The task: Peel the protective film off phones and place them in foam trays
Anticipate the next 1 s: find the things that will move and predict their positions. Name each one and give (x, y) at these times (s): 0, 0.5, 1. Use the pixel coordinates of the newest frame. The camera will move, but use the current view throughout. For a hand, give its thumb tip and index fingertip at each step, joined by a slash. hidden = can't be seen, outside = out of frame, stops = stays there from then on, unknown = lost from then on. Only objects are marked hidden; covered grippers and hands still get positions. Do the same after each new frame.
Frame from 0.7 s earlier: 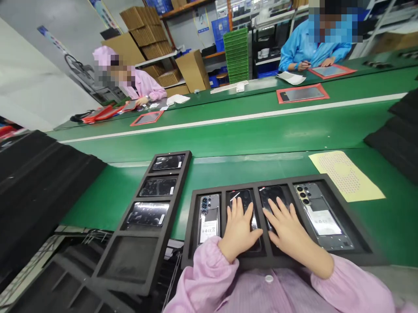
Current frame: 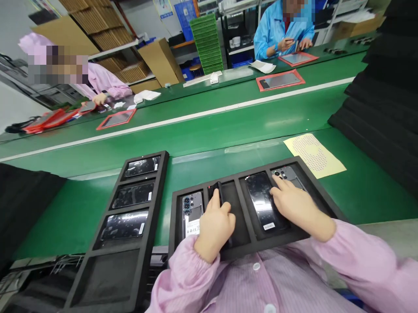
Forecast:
phone with gold camera rings: (217, 207) (230, 213) (230, 211)
left hand: (225, 214)/(228, 215) (218, 218)/(222, 207) (241, 240)/(246, 229)
right hand: (272, 196)/(269, 196) (260, 212)/(253, 206) (275, 203)/(267, 198)

